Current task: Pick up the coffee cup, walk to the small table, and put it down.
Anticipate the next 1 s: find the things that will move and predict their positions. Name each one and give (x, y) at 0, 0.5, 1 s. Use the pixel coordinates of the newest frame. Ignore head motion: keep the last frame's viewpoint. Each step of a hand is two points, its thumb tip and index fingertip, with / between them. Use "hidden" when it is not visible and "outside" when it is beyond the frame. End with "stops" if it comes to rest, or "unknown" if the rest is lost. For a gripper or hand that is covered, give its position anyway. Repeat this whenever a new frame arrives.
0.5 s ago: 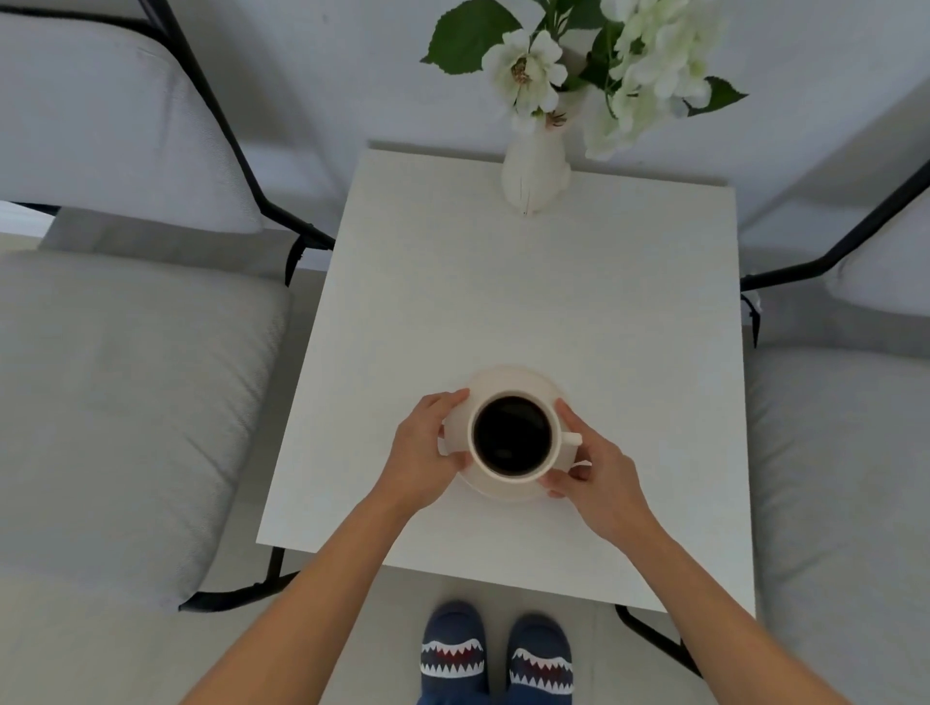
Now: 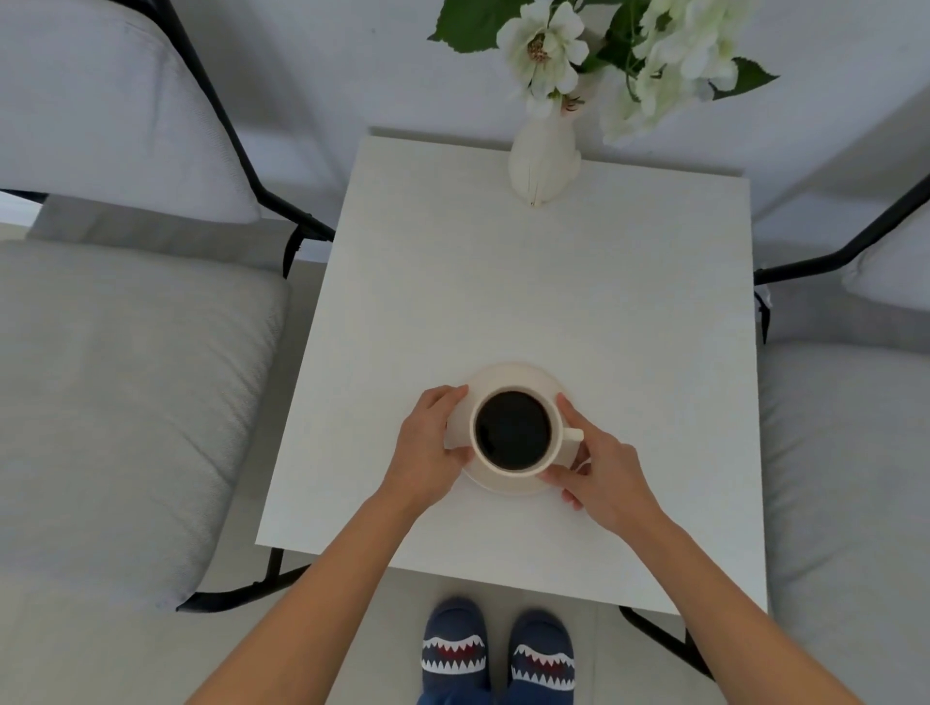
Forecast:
left hand: (473, 453)/(464, 388) (468, 448)/(463, 383) (505, 473)/(483, 384)

